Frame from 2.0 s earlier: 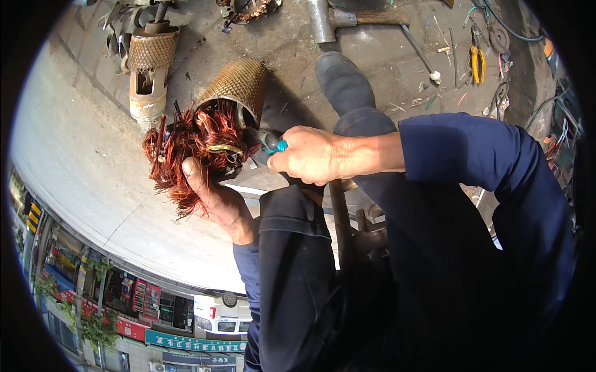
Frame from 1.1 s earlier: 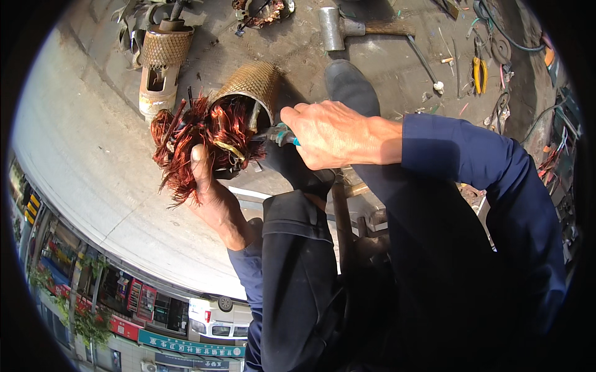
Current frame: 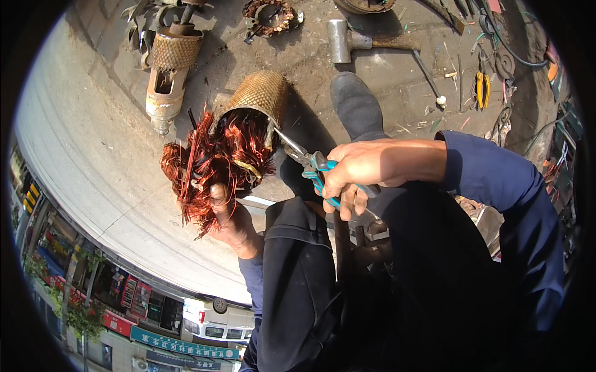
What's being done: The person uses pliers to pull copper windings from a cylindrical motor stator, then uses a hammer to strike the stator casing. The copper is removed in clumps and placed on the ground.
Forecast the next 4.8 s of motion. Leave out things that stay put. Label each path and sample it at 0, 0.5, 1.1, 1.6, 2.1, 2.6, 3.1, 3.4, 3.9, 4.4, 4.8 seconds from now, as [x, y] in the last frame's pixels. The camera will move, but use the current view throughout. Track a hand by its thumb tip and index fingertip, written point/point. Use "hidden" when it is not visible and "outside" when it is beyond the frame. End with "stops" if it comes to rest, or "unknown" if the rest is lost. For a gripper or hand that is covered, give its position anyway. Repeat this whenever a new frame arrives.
copper winding bundle: [216, 166] [220, 171] [223, 181] [176, 184] [177, 123] [190, 57] outside stops
teal-handled pliers: [315, 165] [295, 146] [291, 139] [210, 185] [191, 133] [399, 81] [400, 84] [401, 85] [385, 93] [264, 150] [264, 150]
left hand: [213, 186]/[186, 172] [218, 194]/[193, 177] [216, 216]/[198, 192] [170, 235]/[163, 195] [153, 179]/[149, 146] [142, 104]/[146, 77] [194, 99]/[187, 88] [190, 119]/[186, 108] [264, 149]/[230, 121] [282, 136]/[225, 102] [280, 134]/[226, 100]
right hand: [326, 193]/[335, 204] [292, 171]/[301, 185] [300, 152]/[301, 138] [283, 181]/[280, 151] [332, 127]/[309, 104] [412, 99]/[417, 88] [413, 98]/[417, 90] [412, 101]/[420, 88] [404, 94]/[413, 73] [314, 120]/[294, 77] [306, 98]/[287, 79]

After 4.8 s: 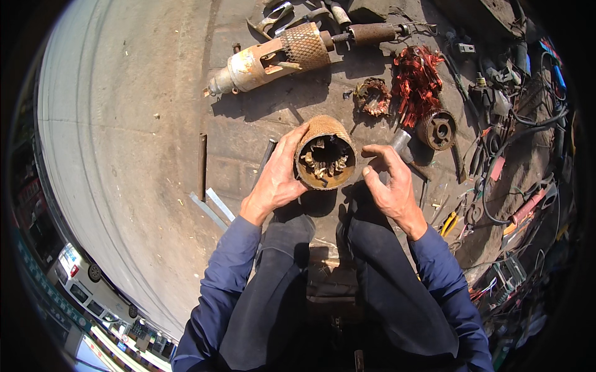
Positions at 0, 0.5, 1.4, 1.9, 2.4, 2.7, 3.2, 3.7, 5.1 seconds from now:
left hand: [322, 179]/[308, 124] [325, 179]/[311, 124] [309, 162]/[296, 122] [311, 143]/[305, 129] [316, 142]/[308, 127] [309, 142]/[305, 127] [298, 132]/[300, 124] [291, 81]/[291, 64] [323, 154]/[310, 123]
right hand: [368, 171]/[366, 150] [341, 142]/[342, 127] [370, 157]/[371, 137] [363, 158]/[361, 139] [355, 187]/[346, 163] [325, 201]/[319, 168] [352, 189]/[347, 164] [369, 175]/[362, 159] [376, 165]/[371, 151]

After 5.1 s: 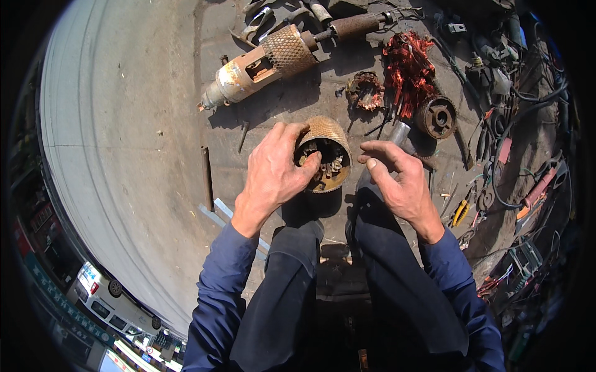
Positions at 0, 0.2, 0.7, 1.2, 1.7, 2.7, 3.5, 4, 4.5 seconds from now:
pump body with rotor shaft: [272, 61] [272, 61] [272, 61] [277, 62] [256, 72] hidden [379, 235] [358, 196] [355, 173]
left hand: [319, 157]/[302, 126] [307, 153]/[295, 130] [244, 134]/[247, 131] [208, 97]/[225, 97] [207, 83]/[217, 82] unknown
right hand: [372, 163]/[366, 148] [358, 185]/[353, 171] [341, 198]/[339, 186] [350, 114]/[343, 91] [267, 58]/[267, 52] unknown

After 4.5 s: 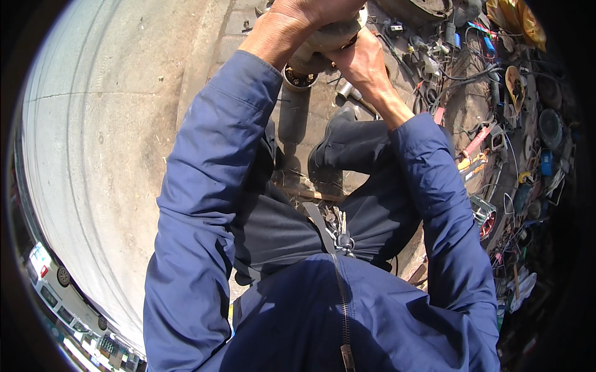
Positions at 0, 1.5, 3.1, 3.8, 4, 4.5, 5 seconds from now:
cylindrical stator casing: [299, 77] hidden [252, 103] [253, 92] [258, 86] [255, 82] [249, 95]
pump body with rotor shaft: [326, 39] [329, 47] [207, 123] [207, 118] [201, 107] [196, 104] [210, 132]
dark metal chisel bar: hidden hidden hidden hidden hidden [258, 90] [349, 93]
left hand: outside [350, 55]/[346, 39] [166, 130]/[178, 131] [173, 132]/[186, 129] [163, 119]/[177, 119] [159, 114]/[171, 116] [181, 145]/[193, 145]
right hand: [318, 46]/[335, 30] [357, 9]/[352, 8] [317, 101]/[317, 102] [250, 124]/[242, 119] [243, 114]/[235, 105] [265, 109]/[267, 107] [363, 116]/[368, 116]

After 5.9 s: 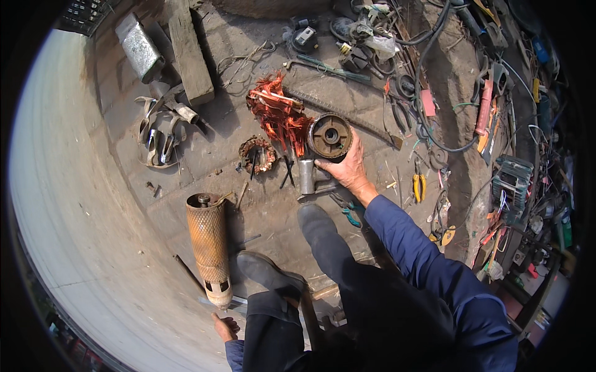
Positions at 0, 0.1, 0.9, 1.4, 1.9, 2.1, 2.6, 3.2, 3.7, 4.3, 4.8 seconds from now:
pump body with rotor shaft: [217, 282] [217, 282] [219, 280] [215, 284] [215, 284] [215, 284] [209, 287] [203, 289] stops
round metal end cap: [330, 137] [329, 136] [368, 143] [332, 142] [338, 144] [336, 148] [236, 169] [206, 182] [208, 177] [208, 180] [215, 184]
thin insulation strip: [223, 198] [223, 198] [223, 198] [220, 186] [217, 174] [214, 169] [218, 211] hidden hidden hidden hidden
left hand: [211, 310]/[228, 316] [202, 309]/[203, 311] [229, 253]/[193, 236] [214, 198]/[209, 195] [210, 181]/[201, 180] [212, 183]/[208, 181] [219, 248]/[181, 238] [230, 248]/[193, 237] stops
right hand: [317, 163]/[348, 124] [314, 161]/[347, 122] [390, 149]/[371, 134] [386, 144]/[335, 127] [386, 147]/[340, 130] [383, 151]/[341, 131] [250, 181]/[248, 139] [211, 186]/[210, 155] [189, 172]/[204, 143] [188, 175]/[201, 154] [195, 163]/[210, 162]

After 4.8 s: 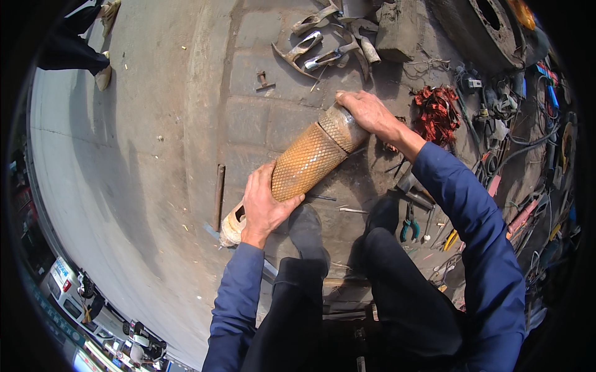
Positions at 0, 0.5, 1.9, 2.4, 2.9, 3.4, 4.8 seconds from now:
cylindrical stator casing: [308, 160] [304, 166] [288, 180] [303, 181] [313, 168] [312, 169] [318, 173]
pump body with rotor shaft: [237, 220] [232, 224] [247, 222] hidden hidden hidden [277, 218]
round metal end cap: [344, 127] [337, 131] [340, 125] [321, 127] [334, 135] [345, 129] [342, 137]
steel hammer with wooden handle: [410, 189] [410, 189] [410, 189] [410, 189] [410, 189] [410, 189] [453, 133]
left hand: [300, 196]/[273, 163] [293, 200]/[269, 166] [351, 151]/[315, 115] [340, 152]/[302, 113] [345, 138]/[327, 103] [353, 137]/[334, 100] [356, 145]/[333, 105]
right hand: [340, 95]/[340, 104] [340, 96]/[346, 105] [343, 90]/[345, 97] [324, 95]/[325, 97] [329, 95]/[330, 96] [367, 104]/[362, 107] [440, 157]/[442, 162]

